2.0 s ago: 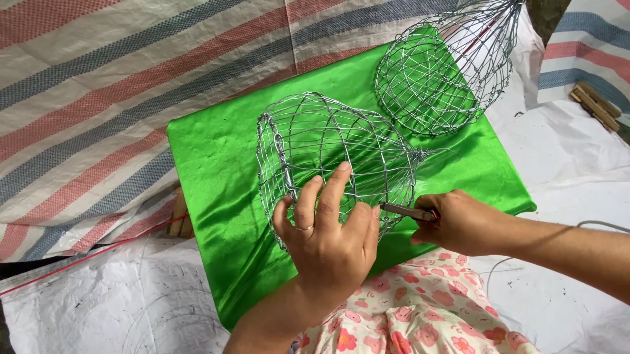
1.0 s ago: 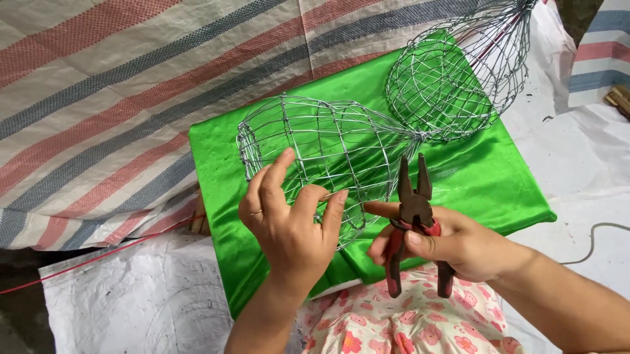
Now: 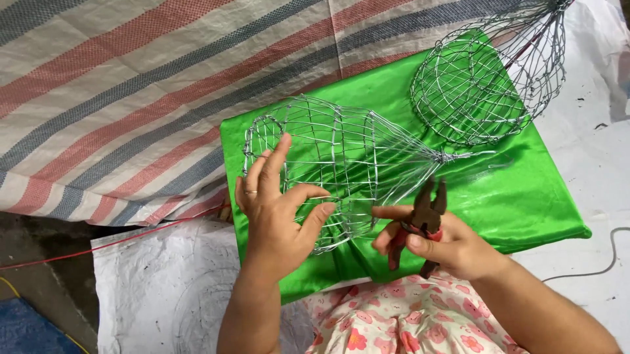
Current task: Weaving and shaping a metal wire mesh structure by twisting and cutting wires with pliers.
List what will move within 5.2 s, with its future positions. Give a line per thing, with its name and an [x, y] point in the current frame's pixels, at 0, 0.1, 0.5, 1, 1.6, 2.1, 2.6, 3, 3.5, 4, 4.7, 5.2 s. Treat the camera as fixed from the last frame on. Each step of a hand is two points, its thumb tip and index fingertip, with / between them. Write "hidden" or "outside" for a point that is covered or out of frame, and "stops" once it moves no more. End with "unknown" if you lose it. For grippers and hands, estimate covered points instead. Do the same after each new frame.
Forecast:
wire mesh basket with hook: [330, 169] [323, 168] [310, 164] [318, 158] [294, 169] [318, 149] [339, 142] [346, 159] [352, 167] [361, 152] stops
red and black pliers: [423, 224] [442, 220] [462, 217] [460, 202] [446, 198] [447, 200] [443, 204] [442, 207] [444, 205] [461, 213] [450, 249] [435, 259]
left hand: [335, 205]/[327, 200] [342, 227]/[320, 190] [320, 191]/[303, 178] [320, 178]/[289, 147] [248, 192]/[237, 179] [255, 184]/[250, 174] [283, 181]/[271, 171] [291, 197]/[278, 183] [295, 221]/[276, 201] [426, 282]/[420, 257] [401, 259]/[402, 251] [387, 237]/[383, 225]
right hand: [410, 244]/[380, 213] [427, 233]/[400, 203] [447, 223]/[427, 199] [454, 197]/[436, 186] [445, 194]/[424, 184] [447, 196]/[424, 185] [443, 198]/[423, 187] [443, 203]/[423, 192] [444, 204]/[425, 187] [452, 218]/[445, 197] [443, 264]/[429, 249] [429, 273]/[418, 273]

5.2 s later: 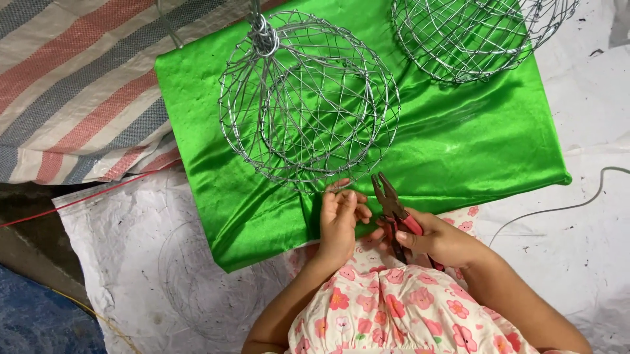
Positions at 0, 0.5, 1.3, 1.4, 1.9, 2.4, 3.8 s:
wire mesh basket with hook: [307, 98] [307, 98] [307, 98] [307, 98] [307, 98] [305, 91] [299, 71]
red and black pliers: [398, 216] [382, 219] [378, 221] [378, 221] [373, 222] [381, 216] [381, 176]
left hand: [351, 193]/[349, 180] [355, 198]/[354, 184] [337, 201]/[334, 186] [343, 202]/[341, 183] [348, 203]/[345, 187] [354, 191]/[343, 166] [351, 163]/[354, 160]
right hand: [391, 231]/[380, 231] [380, 234]/[367, 230] [376, 235]/[362, 230] [375, 233]/[364, 235] [369, 238]/[364, 243] [378, 232]/[371, 235] [378, 194]/[382, 161]

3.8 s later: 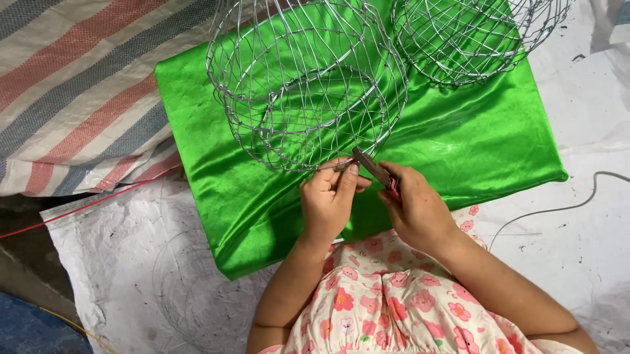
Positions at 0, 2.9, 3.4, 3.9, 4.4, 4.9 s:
wire mesh basket with hook: [307, 74] [331, 81] [336, 97] [333, 117] [327, 119] [319, 121]
red and black pliers: [382, 177] [392, 189] [395, 204] [399, 217] [421, 223] [384, 239]
right hand: [379, 196]/[383, 163] [382, 218]/[382, 191] [393, 231]/[387, 216] [402, 240]/[395, 235] [426, 244]/[415, 236] [391, 259]/[363, 243]

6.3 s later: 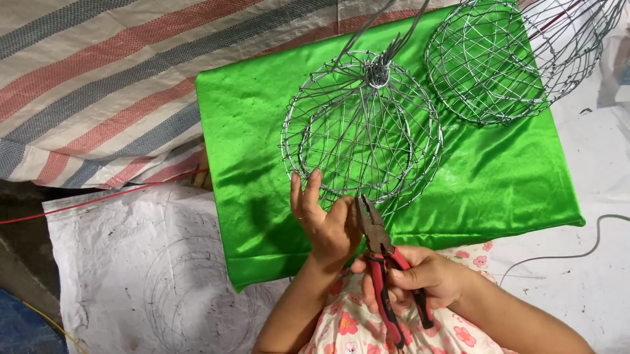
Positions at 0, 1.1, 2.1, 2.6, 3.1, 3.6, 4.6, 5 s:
wire mesh basket with hook: [361, 133] [357, 135] [358, 137] [358, 138] [358, 138] [366, 131] [361, 120] [361, 118]
red and black pliers: [384, 258] [382, 260] [379, 259] [379, 258] [373, 250] [404, 257] [421, 240] [417, 240]
left hand: [358, 197]/[351, 196] [350, 200]/[348, 199] [349, 202]/[346, 202] [351, 205]/[346, 201] [354, 207]/[345, 205] [360, 203]/[357, 201] [362, 179]/[348, 183] [357, 178]/[348, 176]
right hand: [393, 273]/[361, 268] [401, 276]/[367, 279] [395, 268]/[366, 276] [387, 268]/[368, 274] [373, 262]/[361, 262] [409, 282]/[380, 265] [418, 260]/[395, 238] [414, 259]/[393, 240]

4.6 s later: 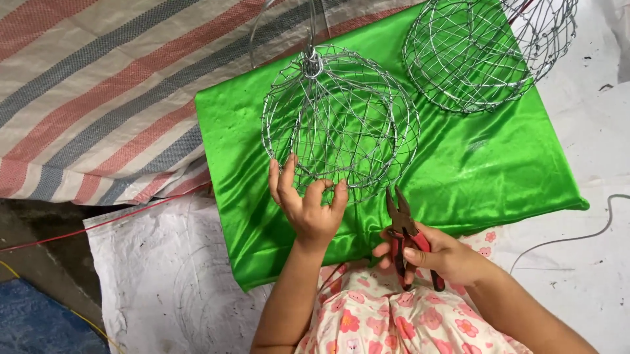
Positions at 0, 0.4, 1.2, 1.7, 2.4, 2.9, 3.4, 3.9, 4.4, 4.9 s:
wire mesh basket with hook: [340, 123] [340, 121] [344, 128] [345, 129] [347, 138] [348, 121] [348, 121] [348, 121] [348, 121] [355, 126]
red and black pliers: [408, 236] [405, 236] [408, 240] [378, 240] [385, 242] [399, 246] [424, 227] [449, 221] [460, 185] [435, 195]
left hand: [341, 179]/[328, 184] [337, 179]/[329, 177] [354, 191]/[319, 183] [348, 189]/[322, 178] [353, 197]/[329, 182] [363, 215]/[349, 214] [358, 205]/[347, 192] [307, 197]/[300, 192] [249, 123]/[263, 111] [263, 117]/[278, 105]
right hand: [405, 255]/[384, 235] [401, 255]/[382, 237] [407, 258]/[385, 237] [380, 248]/[355, 241] [395, 243]/[373, 244] [402, 254]/[376, 237] [420, 243]/[407, 224] [439, 226]/[425, 205] [461, 199]/[457, 173] [428, 207]/[425, 173]

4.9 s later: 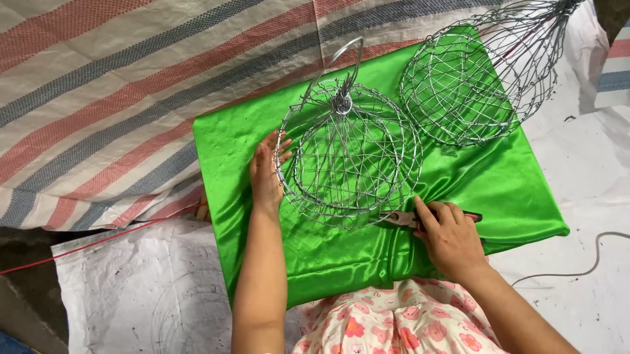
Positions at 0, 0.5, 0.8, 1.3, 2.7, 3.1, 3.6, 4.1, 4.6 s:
wire mesh basket with hook: [348, 154] [346, 151] [349, 151] [352, 151] [338, 167] [346, 169] [347, 165] [343, 167] [331, 170]
left hand: [260, 145]/[275, 133] [256, 151]/[270, 121] [269, 151]/[277, 123] [273, 148]/[279, 122] [315, 109]/[323, 98] [325, 113]/[329, 106] [327, 112]/[334, 103] [321, 110]/[325, 106] [284, 123]/[286, 112]
right hand: [419, 231]/[415, 199] [427, 164]/[435, 119] [410, 163]/[415, 109] [415, 159]/[417, 108] [369, 119]/[369, 116] [371, 116]/[364, 100] [369, 113]/[366, 103] [368, 112]/[368, 106] [395, 173]/[400, 148]

